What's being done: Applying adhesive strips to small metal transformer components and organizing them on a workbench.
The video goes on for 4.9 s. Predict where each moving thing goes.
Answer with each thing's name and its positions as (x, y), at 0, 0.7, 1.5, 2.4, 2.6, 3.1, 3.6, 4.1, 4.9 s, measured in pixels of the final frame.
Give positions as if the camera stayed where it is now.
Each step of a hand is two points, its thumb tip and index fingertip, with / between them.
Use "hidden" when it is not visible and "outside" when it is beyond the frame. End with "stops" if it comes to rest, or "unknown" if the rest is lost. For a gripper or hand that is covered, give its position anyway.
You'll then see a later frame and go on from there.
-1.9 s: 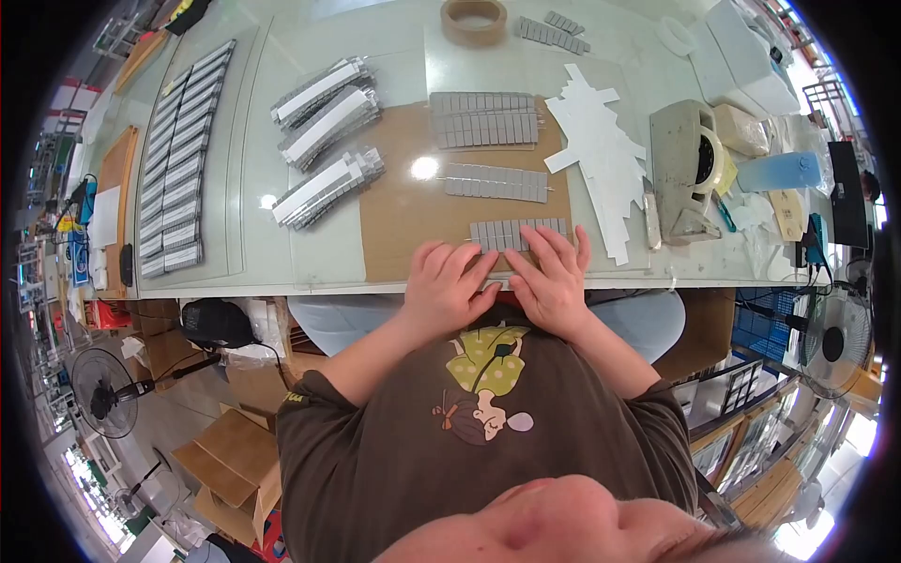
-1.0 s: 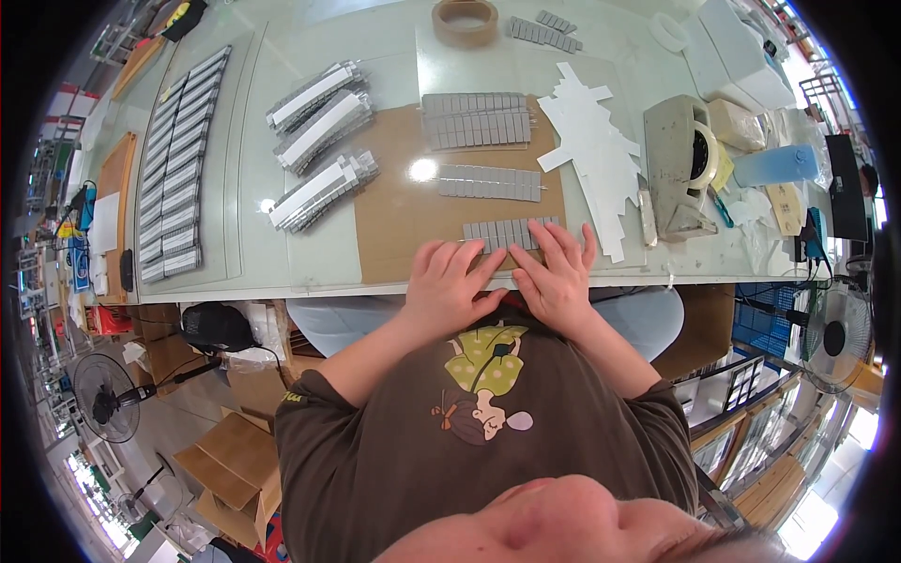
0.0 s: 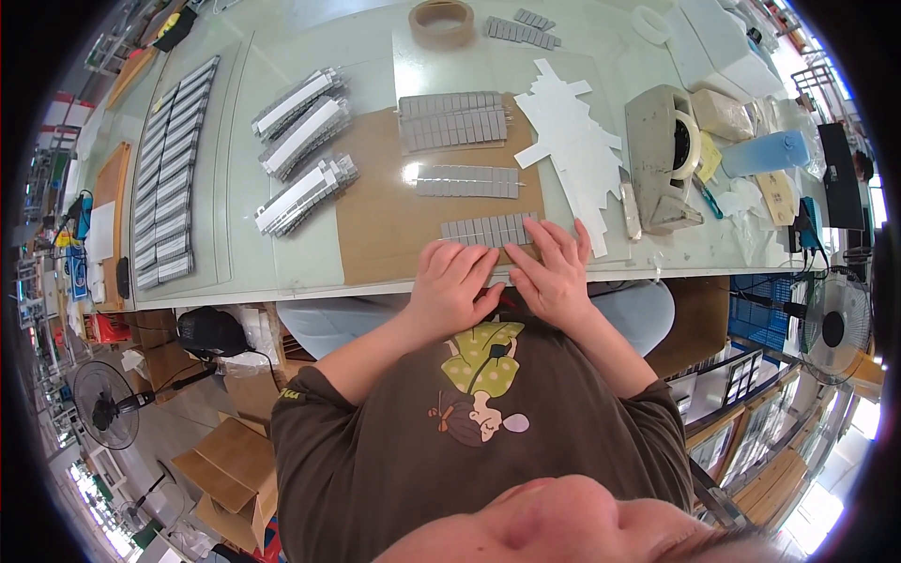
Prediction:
white paper strip: hidden hidden hidden hidden hidden hidden (590, 232) (596, 209) (491, 230)
left hand: (496, 288)/(494, 254) (492, 286)/(488, 255) (505, 290)/(504, 252) (514, 286)/(511, 249) (516, 289)/(518, 250) (518, 290)/(518, 247) (453, 290)/(457, 274) (468, 290)/(473, 270) (458, 282)/(455, 259)
right hand: (513, 271)/(511, 246) (507, 272)/(502, 248) (525, 264)/(524, 244) (525, 266)/(524, 244) (531, 262)/(531, 241) (533, 264)/(534, 243) (595, 279)/(595, 261) (616, 266)/(609, 248) (542, 225)/(537, 215)

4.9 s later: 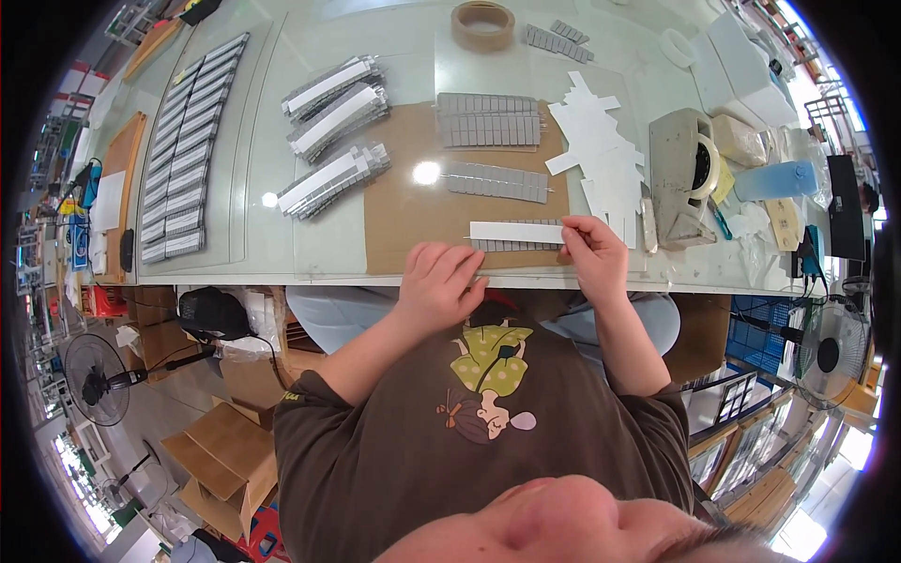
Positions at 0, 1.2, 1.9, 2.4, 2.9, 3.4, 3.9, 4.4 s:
left hand: (479, 280)/(478, 257) (477, 279)/(478, 256) (477, 280)/(481, 254) (531, 297)/(537, 255) unknown
right hand: (564, 232)/(560, 221) (582, 235)/(580, 224) (601, 260)/(608, 242) (552, 266)/(554, 239) (550, 266)/(551, 240) (560, 269)/(561, 249) (560, 269)/(561, 249) unknown

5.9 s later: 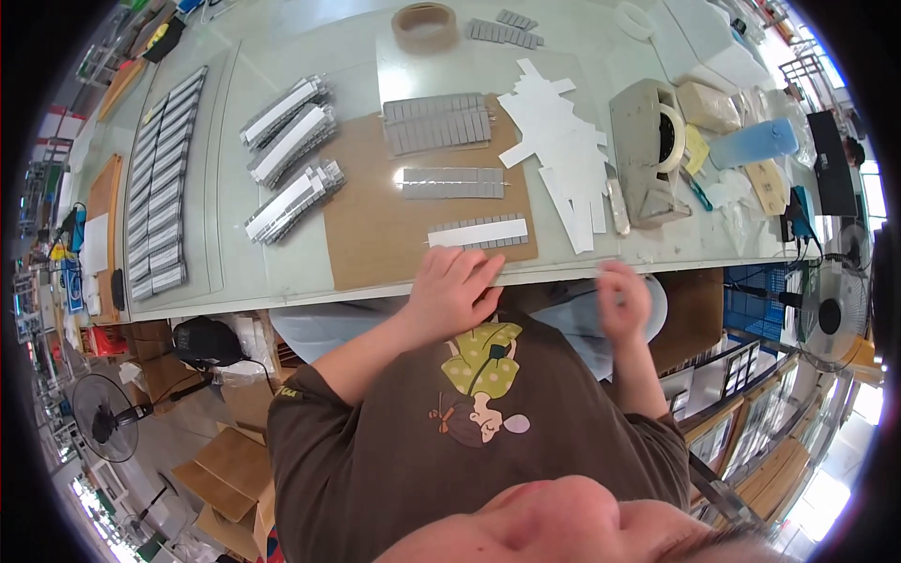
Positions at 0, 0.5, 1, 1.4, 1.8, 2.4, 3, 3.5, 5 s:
grey segmented metal strip: (477, 232) (477, 232) (477, 232) (477, 232) (477, 232) (477, 232) (481, 232) (481, 232) (400, 286)
white paper strip: (477, 232) (477, 232) (477, 232) (477, 232) (477, 232) (477, 232) (481, 232) (481, 232) (400, 286)
left hand: (492, 292)/(499, 264) (511, 295)/(517, 252) (511, 295)/(516, 252) (479, 304)/(477, 284) (467, 298)/(468, 282) (469, 260)/(467, 257) (465, 247)/(454, 242) (464, 248)/(452, 243) (386, 301)/(402, 304)
right hand: (603, 279)/(607, 278) (529, 276)/(535, 271) (528, 276)/(535, 270) (502, 294)/(507, 290) (498, 299)/(494, 288) (525, 241)/(528, 243) (517, 237)/(527, 239) (526, 260)/(536, 234) (449, 296)/(436, 265)

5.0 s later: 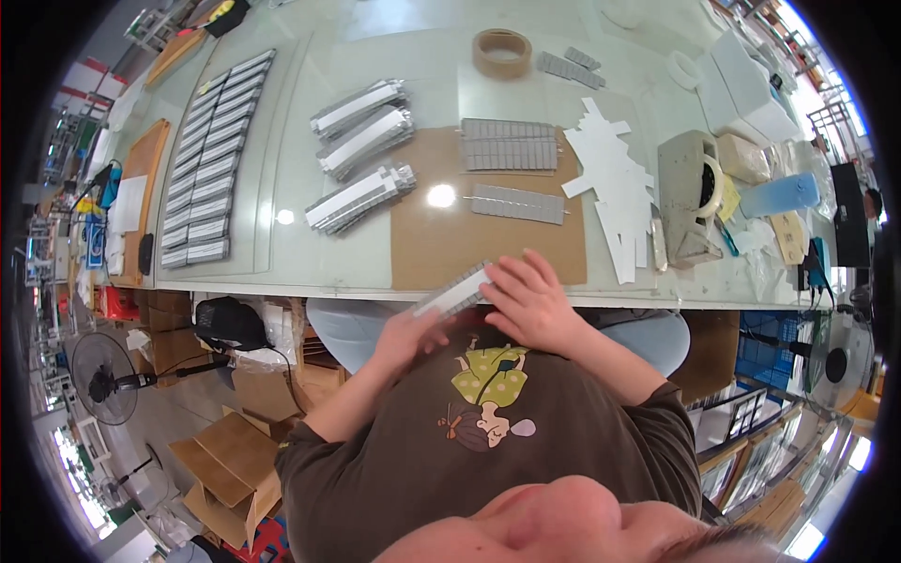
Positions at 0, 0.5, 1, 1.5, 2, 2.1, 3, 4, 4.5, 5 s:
grey segmented metal strip: (450, 296) (351, 197) stops
white paper strip: (450, 296) (351, 196) stops
grey segmented metal strip: (518, 204) (514, 213) (531, 252) stops
white paper strip: hidden hidden hidden hidden (620, 259) (622, 258) (517, 317) (538, 296) (540, 296) (544, 306)
left hand: (433, 308)/(446, 313) (325, 204)/(328, 218) (444, 258)/(435, 246) (523, 270)/(522, 229) (513, 304)/(519, 271) (509, 305)/(516, 273) (491, 299)/(494, 277) (533, 309)/(539, 278) (535, 307)/(540, 275) (493, 309)/(500, 286)
right hand: (497, 310)/(490, 280) (534, 235)/(536, 213) (552, 272)/(554, 246) (610, 298)/(621, 273) (606, 300)/(608, 283) (609, 296)/(611, 282) (555, 296)/(553, 292) (553, 297)/(557, 292) (553, 294)/(557, 291) (578, 295)/(575, 286)

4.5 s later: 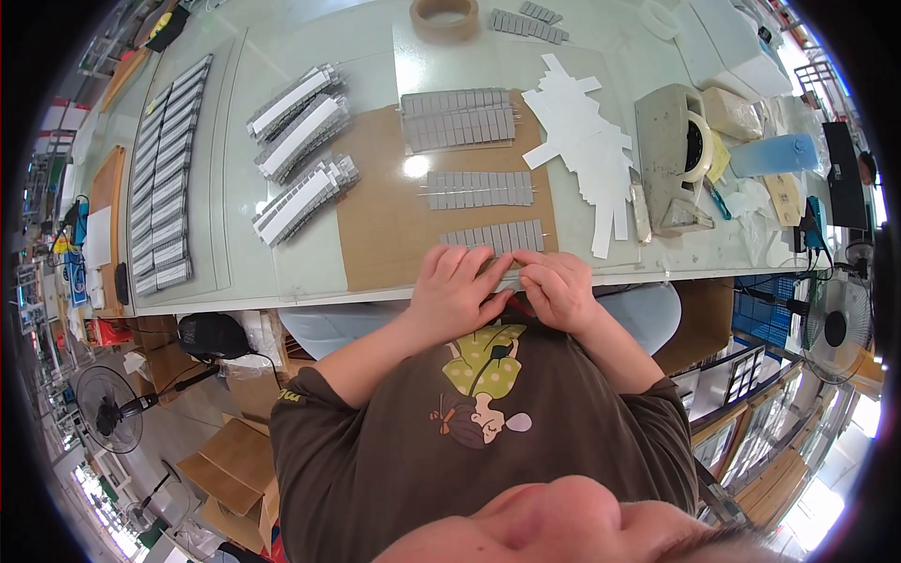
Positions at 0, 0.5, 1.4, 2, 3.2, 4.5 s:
white paper strip: (510, 280) (515, 290) (498, 240) (473, 315) (500, 303) (491, 239)
left hand: (506, 292)/(507, 258) (460, 298)/(464, 274) (459, 290)/(460, 266) (458, 289)/(461, 264) (451, 287)/(457, 264) (450, 286)/(454, 267)
right hand: (524, 277)/(527, 274) (552, 275)/(548, 266) (547, 227)/(548, 220) (493, 285)/(488, 276) (536, 263)/(534, 253) (567, 232)/(568, 221)

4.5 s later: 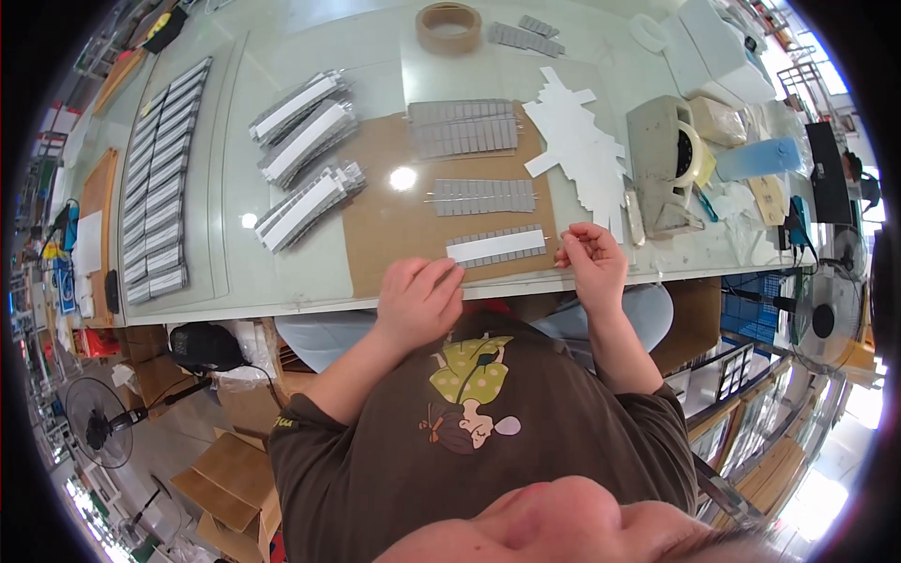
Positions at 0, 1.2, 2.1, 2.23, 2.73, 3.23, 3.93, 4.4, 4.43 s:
left hand: (455, 292)/(460, 272) (527, 297)/(534, 260) (515, 302)/(529, 275) (510, 302)/(526, 283) (498, 288)/(513, 277) (501, 309)/(505, 288) (481, 273)/(483, 256) (482, 261)/(469, 251) (481, 261)/(468, 251)
right hand: (567, 238)/(568, 227) (543, 266)/(541, 245) (619, 248)/(627, 243) (682, 213)/(689, 216) (681, 247)/(678, 248) (507, 317)/(515, 308) (535, 255)/(536, 251) (534, 247)/(541, 247) (534, 247)/(541, 245)

